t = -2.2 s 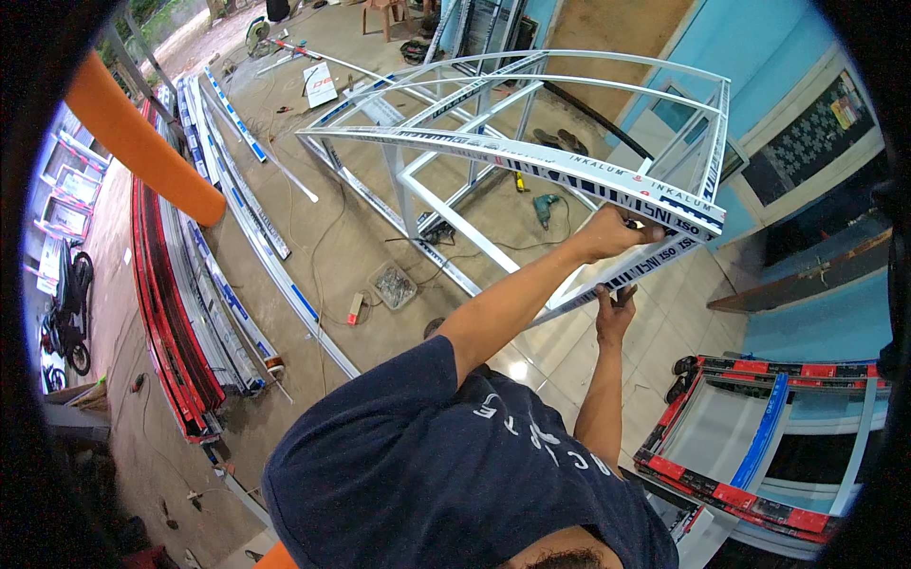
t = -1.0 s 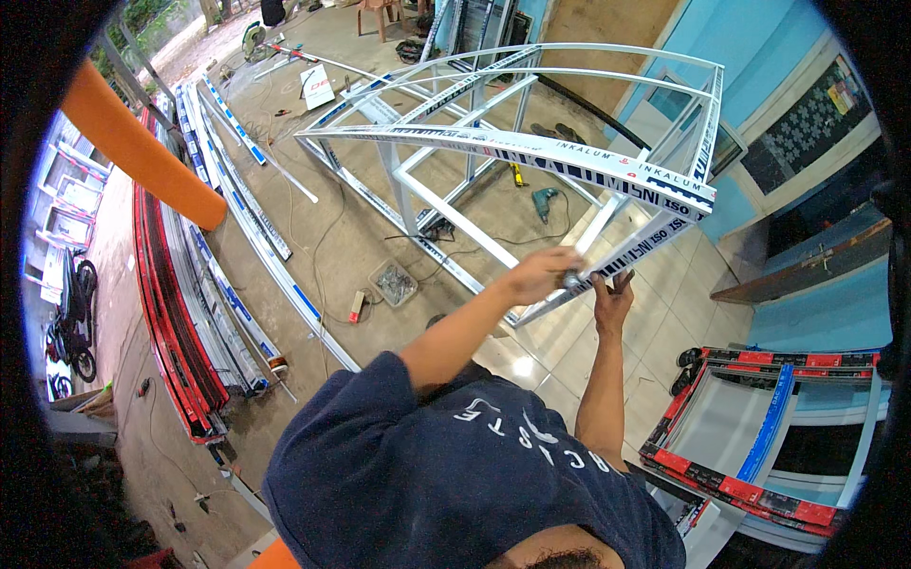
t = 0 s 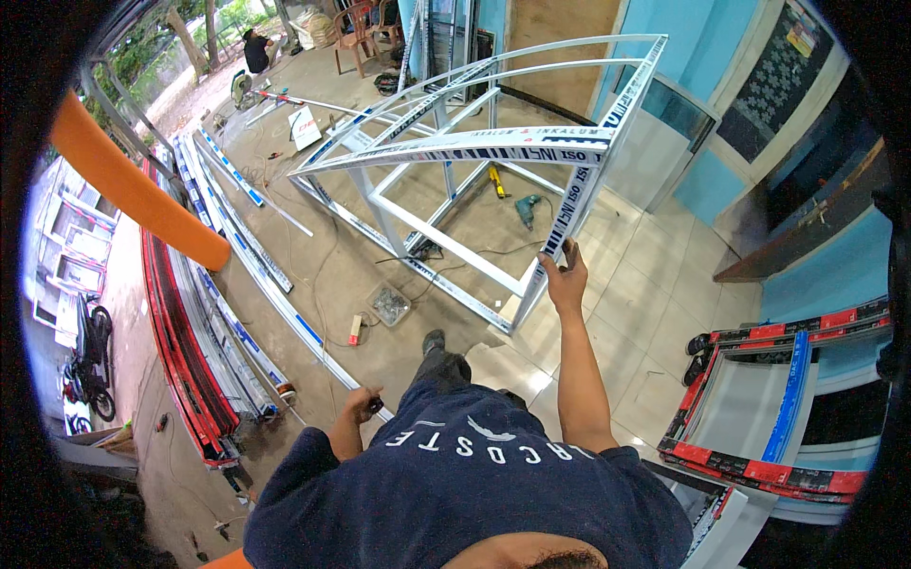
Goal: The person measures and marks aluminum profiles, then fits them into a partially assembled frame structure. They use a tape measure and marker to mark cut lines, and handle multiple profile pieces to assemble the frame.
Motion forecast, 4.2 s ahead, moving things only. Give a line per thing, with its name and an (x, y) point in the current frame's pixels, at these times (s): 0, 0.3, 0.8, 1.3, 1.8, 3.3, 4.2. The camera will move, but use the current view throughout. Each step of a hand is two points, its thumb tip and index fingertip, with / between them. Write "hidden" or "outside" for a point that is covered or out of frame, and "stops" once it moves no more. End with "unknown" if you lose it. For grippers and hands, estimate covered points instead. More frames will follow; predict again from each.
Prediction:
white aluminum frame structure: (470, 178) (468, 170) (478, 178) (488, 180) (494, 182) (483, 180) (485, 180)
thin metal file: (569, 260) (569, 259) (569, 257) (625, 296) (701, 314) (633, 103) (640, 100)
left hand: (378, 386)/(381, 390) (374, 395)/(376, 400) (406, 347)/(406, 353) (561, 242)/(529, 238) (531, 242)/(501, 243) (531, 257)/(512, 262) (538, 233)/(502, 246)
right hand: (542, 255)/(564, 237) (539, 256)/(563, 238) (542, 268)/(559, 244) (605, 302)/(608, 289) (688, 311)/(686, 312) (627, 103)/(615, 105) (633, 100)/(619, 100)

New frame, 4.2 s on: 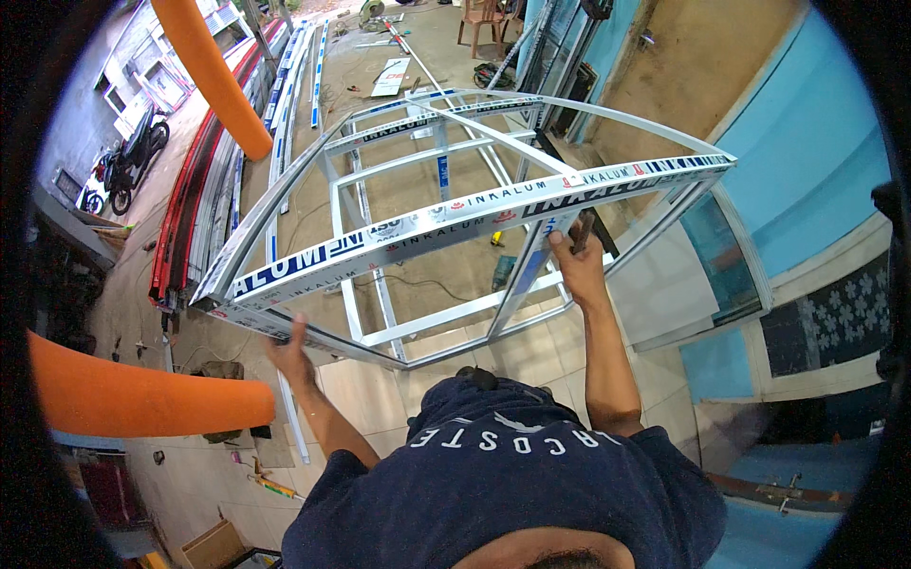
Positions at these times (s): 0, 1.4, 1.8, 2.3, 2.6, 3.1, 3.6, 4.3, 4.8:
white aluminum frame structure: (453, 220) (451, 220) (454, 223) (496, 216) stops
thin metal file: (582, 233) (591, 238) (579, 363) (579, 417) (608, 412) (617, 428) (640, 369) (652, 335) (637, 298)
left hand: (302, 318)/(273, 307) (230, 289)/(231, 281) (227, 309)/(217, 294) (277, 277)/(218, 260) (560, 194)/(567, 160) (535, 185)/(531, 166) (640, 172)/(646, 163) (720, 174)/(725, 154) (719, 174)/(721, 156)
right hand: (557, 229)/(555, 219) (561, 235)/(562, 226) (564, 371)/(567, 374) (565, 419)/(570, 429) (592, 417)/(590, 420) (604, 430)/(601, 437) (630, 376)/(630, 383) (645, 342)/(645, 348) (636, 309)/(637, 312)

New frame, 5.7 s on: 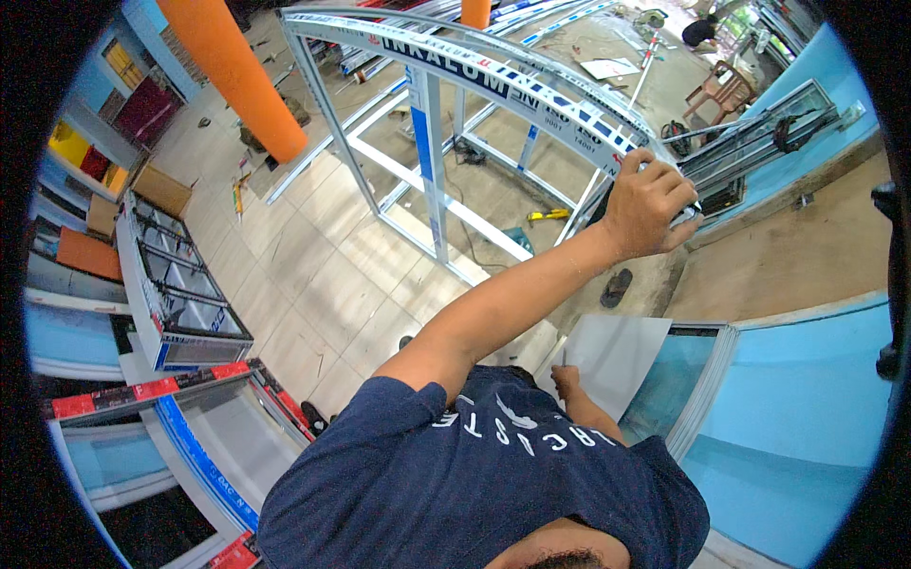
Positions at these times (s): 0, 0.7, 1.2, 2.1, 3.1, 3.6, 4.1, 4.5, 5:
thin metal file: (564, 358) (531, 359) (538, 356) (550, 392) hidden hidden (554, 388) (550, 394) (544, 392)
black marker: (686, 213) (676, 215) (668, 211) (652, 194) (649, 191) (650, 195) stops
left hand: (694, 222)/(689, 201) (688, 220)/(692, 202) (685, 217)/(687, 199) (658, 210)/(678, 184) (654, 212)/(682, 186) (654, 213)/(684, 185) (656, 211)/(681, 181) (655, 208)/(684, 184) (653, 204)/(686, 186)
right hand: (552, 366)/(555, 374) (519, 367)/(525, 374) (523, 367)/(531, 373) (535, 396)/(543, 403) unknown

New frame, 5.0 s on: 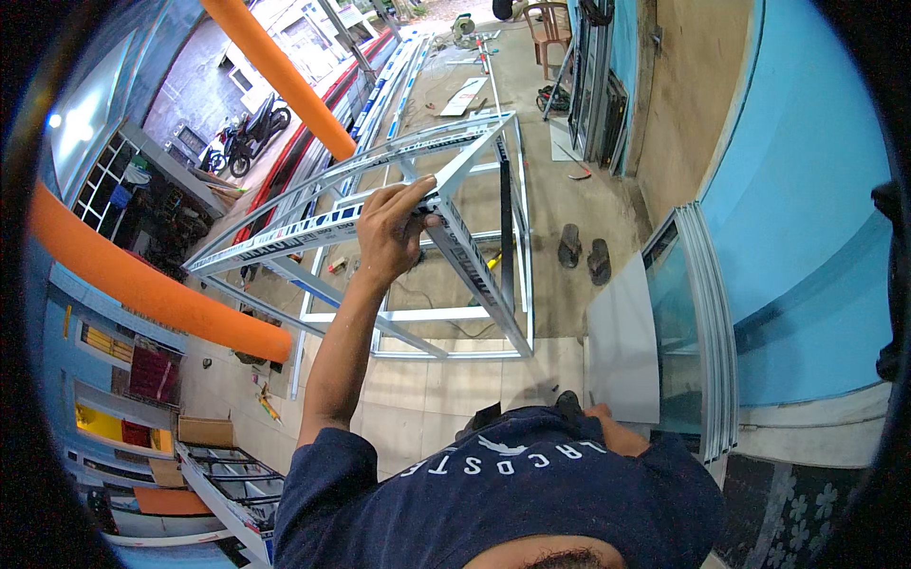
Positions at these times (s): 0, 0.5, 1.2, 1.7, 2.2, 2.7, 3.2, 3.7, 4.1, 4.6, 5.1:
thin metal file: (591, 398) (584, 395) (585, 396) (590, 396) (592, 393) (589, 395) (593, 394) (583, 381) (558, 368) (477, 372) (435, 385)
black marker: (423, 209) (422, 210) (424, 209) (424, 209) (424, 211) (421, 210) (421, 209) (443, 195) (408, 346) (391, 438) (346, 424)
left hand: (436, 217)/(436, 181) (434, 218)/(429, 184) (434, 216)/(428, 183) (435, 216)/(430, 183) (437, 215)/(432, 181) (439, 217)/(431, 183) (442, 217)/(430, 187) (459, 215)/(440, 184) (472, 275)/(465, 247) (397, 444)/(397, 433) (353, 426)/(353, 418)
right hand: (581, 411)/(593, 413) (575, 407)/(588, 407) (576, 410)/(589, 408) (580, 411)/(588, 409) (582, 407)/(594, 405) (583, 408)/(594, 408) (585, 408)/(596, 410) (583, 399)/(590, 396) (559, 386)/(564, 387) (480, 389)/(490, 386) (440, 392)/(447, 393)

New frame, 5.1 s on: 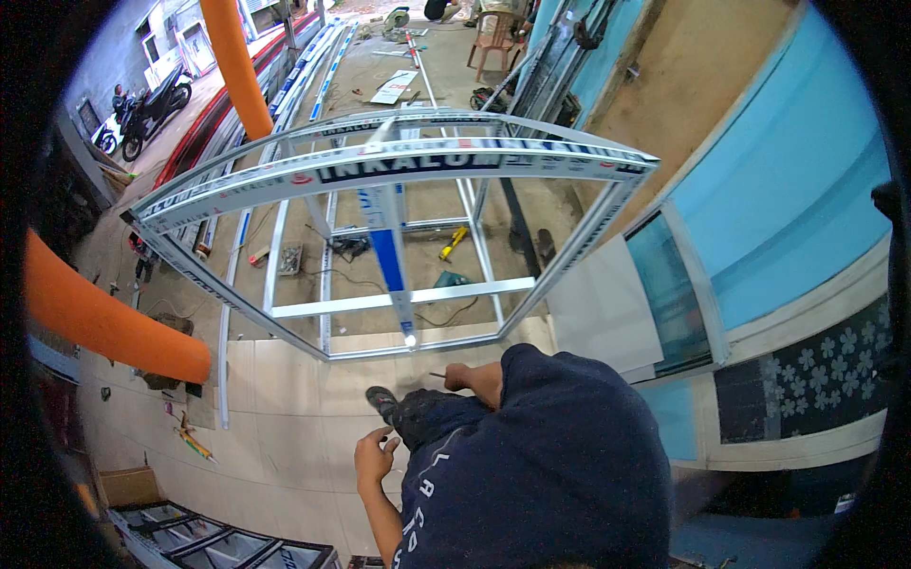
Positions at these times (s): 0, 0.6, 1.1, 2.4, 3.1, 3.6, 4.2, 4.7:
thin metal file: (438, 376) (331, 354) (310, 362) (288, 349) (246, 294) (241, 270) (236, 247) (192, 235)
black marker: (386, 440) hidden hidden hidden hidden hidden hidden (161, 317)
left hand: (398, 440)/(391, 430) (334, 493)/(338, 495) (219, 444)/(222, 443) (190, 348)/(193, 348) (176, 346)/(179, 348) (178, 352)/(183, 356) (184, 337)/(188, 340) (162, 310)/(165, 313)
right hand: (448, 382)/(453, 382) (337, 365)/(350, 361) (309, 378)/(321, 376) (278, 360)/(293, 366) (239, 303)/(249, 306) (248, 296)/(261, 299) (235, 253)/(241, 254) (193, 238)/(197, 240)

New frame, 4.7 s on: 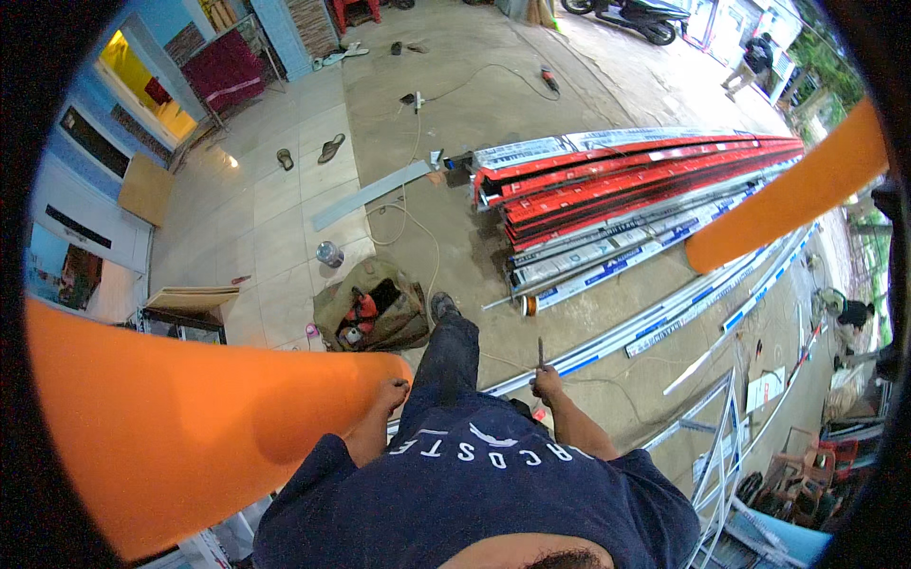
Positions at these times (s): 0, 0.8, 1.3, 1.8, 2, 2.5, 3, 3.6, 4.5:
thin metal file: (541, 354) (420, 172) (338, 112) (308, 158) (316, 129) (346, 29) (406, 12) (466, 3) (540, 20)
black marker: (400, 384) (379, 207) (377, 114) (410, 87) (410, 70) (449, 50) (480, 36) hidden hidden
left hand: (410, 385)/(410, 382) (363, 213)/(367, 218) (349, 110)/(358, 115) (322, 160)/(322, 160) (319, 130)/(318, 132) (349, 32)/(350, 37) (403, 23)/(398, 28) (465, 5)/(461, 6) (537, 15)/(539, 18)
right hand: (536, 369)/(536, 367) (425, 183)/(429, 181) (368, 115)/(374, 119) (403, 86)/(407, 90) (404, 70)/(409, 73) (424, 70)/(428, 74) (473, 34)/(474, 39) (486, 38)/(482, 39) (540, 50)/(534, 60)

